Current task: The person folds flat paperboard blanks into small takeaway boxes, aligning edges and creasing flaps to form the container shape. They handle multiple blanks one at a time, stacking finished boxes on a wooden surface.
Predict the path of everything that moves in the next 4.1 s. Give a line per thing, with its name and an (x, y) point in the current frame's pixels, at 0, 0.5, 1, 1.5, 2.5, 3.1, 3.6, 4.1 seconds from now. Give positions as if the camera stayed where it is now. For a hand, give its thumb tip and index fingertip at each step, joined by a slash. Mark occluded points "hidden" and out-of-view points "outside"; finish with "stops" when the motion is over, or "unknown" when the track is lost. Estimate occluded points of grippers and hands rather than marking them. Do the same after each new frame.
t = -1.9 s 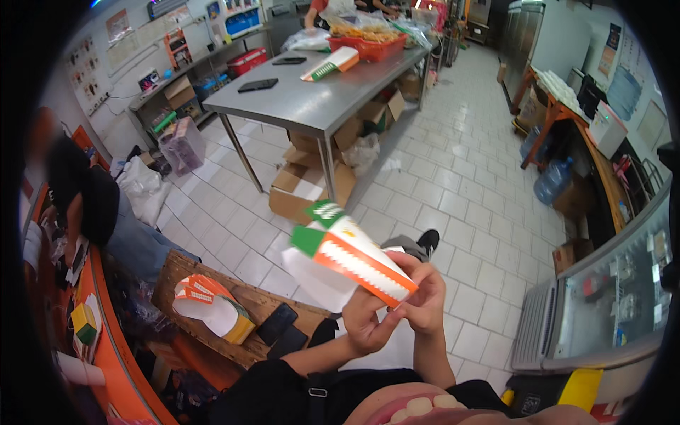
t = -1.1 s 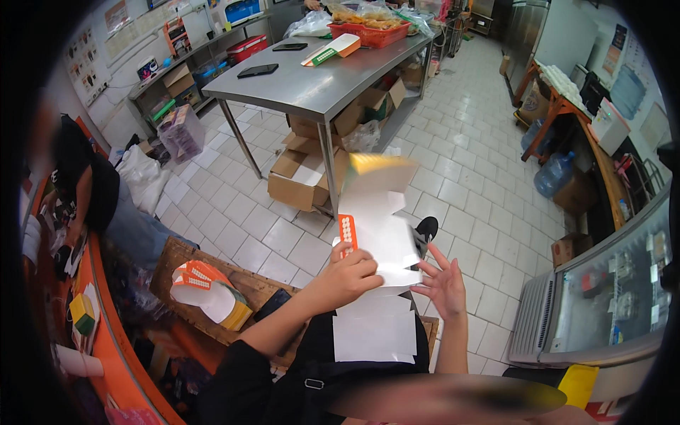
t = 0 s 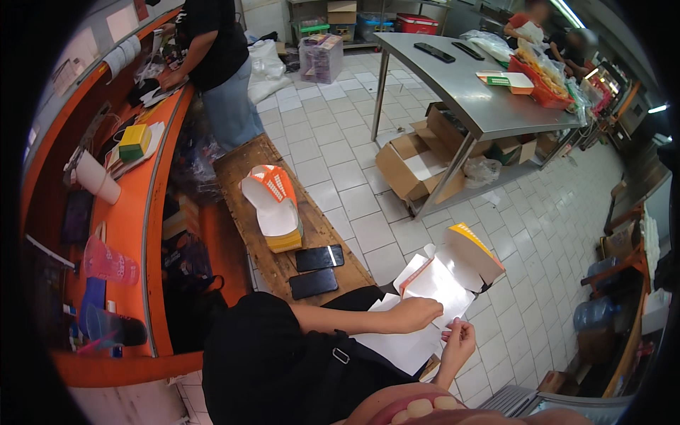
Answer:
orange, yellow and green paperboard takeaway box: (448, 276) (441, 298) (444, 276) (408, 262) (421, 256) (466, 278) (458, 298) (421, 311)
left hand: (440, 315)/(437, 311) (422, 339)/(435, 327) (416, 325)/(428, 324) (431, 310)/(429, 306) (429, 305)/(436, 295) (430, 314)/(440, 314) (428, 338)/(449, 333) (425, 323)/(432, 317)
right hand: (457, 319)/(453, 324) (453, 323)/(448, 324) (447, 317)/(450, 314) (440, 315)/(443, 308) (436, 312)/(435, 307) (479, 325)/(523, 310) (493, 318)/(488, 305) (473, 315)/(464, 313)

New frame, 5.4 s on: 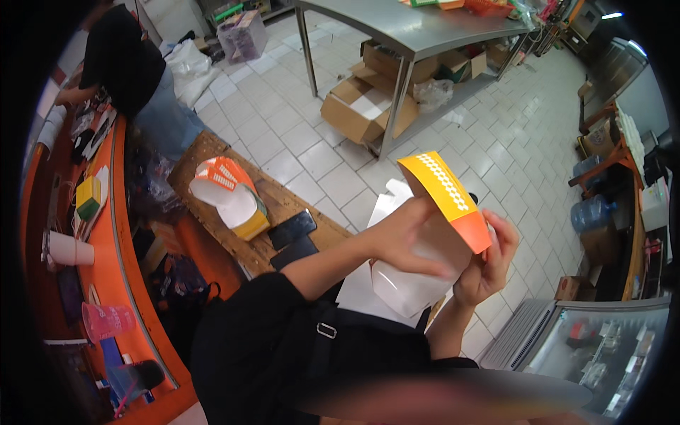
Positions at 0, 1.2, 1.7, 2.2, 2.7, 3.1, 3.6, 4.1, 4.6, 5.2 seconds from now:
orange, yellow and green paperboard takeaway box: (436, 239) (432, 209) (458, 194) (444, 255) (452, 264) (456, 283) (469, 277) (407, 202) (201, 195) (224, 190)
left hand: (449, 267)/(467, 206) (448, 224)/(455, 198) (432, 204)/(438, 187) (400, 260)/(400, 258) (410, 227)/(432, 190) (428, 250)/(422, 235) (430, 245)/(435, 242) (376, 196)/(383, 173) (213, 196)/(212, 191) (220, 201)/(219, 197)
right hand: (467, 246)/(474, 231) (458, 225)/(461, 215) (470, 239)/(479, 218) (471, 247)/(463, 230) (429, 263)/(435, 242) (438, 257)/(425, 257) (456, 283)/(460, 265) (422, 260)/(435, 227) (360, 289)/(358, 229) (358, 285)/(362, 236)

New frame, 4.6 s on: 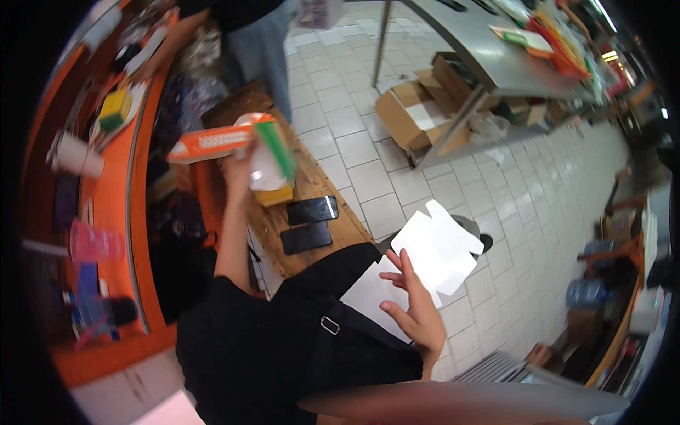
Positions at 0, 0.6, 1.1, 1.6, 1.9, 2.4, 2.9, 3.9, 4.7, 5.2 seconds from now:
orange, yellow and green paperboard takeaway box: (242, 151) (260, 149) (263, 150) (270, 153) stops
paperboard takeaway box blank with printed outside: (414, 271) (414, 271) (414, 271) (414, 271) (414, 271) (426, 270) (427, 273) (423, 276) (424, 256) (455, 249)
left hand: (250, 153)/(249, 147) (250, 158)/(250, 153) (242, 158)/(238, 156) (245, 169)/(234, 175) (367, 231)/(364, 204) (405, 249)/(410, 222) (408, 257)/(406, 229) (402, 260)/(409, 238) (406, 235)/(409, 232) (434, 265)/(449, 223)
right hand: (382, 306)/(403, 248) (381, 302)/(400, 254) (437, 290)/(423, 277) (450, 291)/(449, 280) (460, 295)/(479, 294) (437, 291)/(467, 287) (436, 296)/(463, 291) (455, 293)/(450, 284) (424, 311)/(438, 290) (458, 299)/(464, 285)

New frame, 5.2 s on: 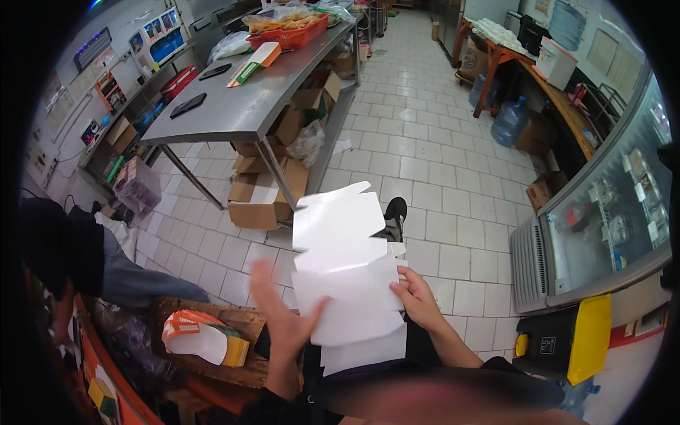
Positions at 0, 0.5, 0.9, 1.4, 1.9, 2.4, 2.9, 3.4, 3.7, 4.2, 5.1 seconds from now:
paperboard takeaway box blank with printed outside: (344, 266) (340, 253) (322, 246) (319, 243) (324, 256) (312, 246) (320, 234) (263, 261) (248, 261) (249, 301) (238, 322)
left hand: (329, 300)/(301, 270) (365, 293)/(360, 288) (365, 281)/(362, 280) (364, 282)/(361, 281) (361, 291)/(349, 264) (360, 290)/(345, 267) (289, 283)/(297, 252) (270, 279)/(258, 264) (261, 266)/(249, 255) unknown
right hand: (391, 285)/(387, 272) (376, 270)/(371, 266) (373, 273)/(367, 274) (372, 278)/(364, 279) (373, 286)/(368, 288) (355, 272)/(347, 256) (330, 280)/(317, 276) (319, 282)/(312, 269) (310, 271)/(300, 259) (300, 276)/(288, 264) (293, 291)/(277, 280)

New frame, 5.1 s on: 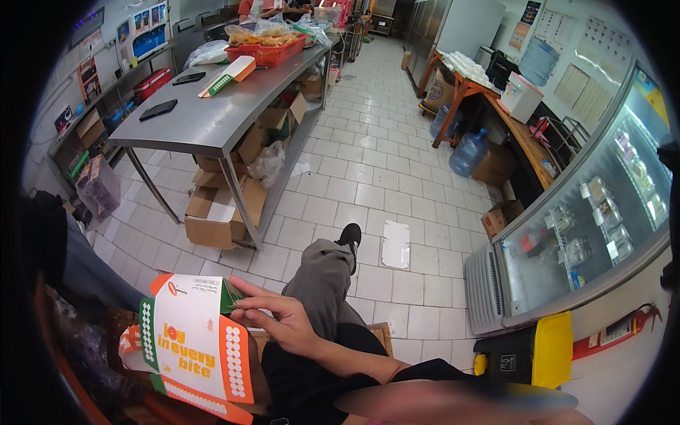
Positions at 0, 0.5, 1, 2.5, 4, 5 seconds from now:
paperboard takeaway box blank with printed outside: (199, 342) (195, 359) (224, 270) (241, 314) (254, 273) (312, 276)
right hand: (253, 313)/(237, 302) (254, 323)/(241, 303) (287, 325)/(284, 287) (309, 309)/(294, 302) (294, 308)/(305, 280) (337, 304)/(336, 301)

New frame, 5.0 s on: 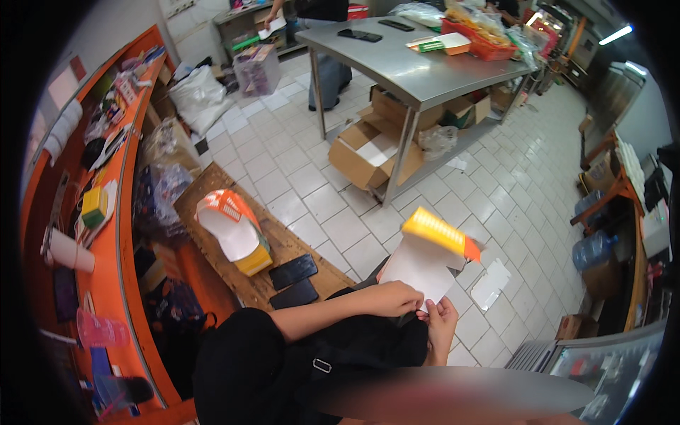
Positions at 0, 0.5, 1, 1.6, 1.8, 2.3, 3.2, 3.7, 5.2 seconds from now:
paperboard takeaway box blank with printed outside: (430, 260) (409, 247) (377, 252) (376, 247) (379, 242) (402, 237) (412, 273) (402, 296) (432, 267)
left hand: (415, 308)/(415, 303) (412, 307)/(413, 300) (414, 294)/(417, 281) (409, 290)/(412, 274) (410, 286)/(412, 273) (420, 285)/(422, 279) (414, 297)/(425, 291) (425, 286)/(428, 280) (434, 296)/(437, 270)
right hand: (431, 299)/(431, 295) (433, 296)/(431, 292) (425, 297)/(421, 288) (419, 294)/(415, 286) (419, 295)/(415, 287) (412, 296)/(430, 284) (454, 286)/(443, 281) (436, 286)/(434, 277) (429, 297)/(446, 273)

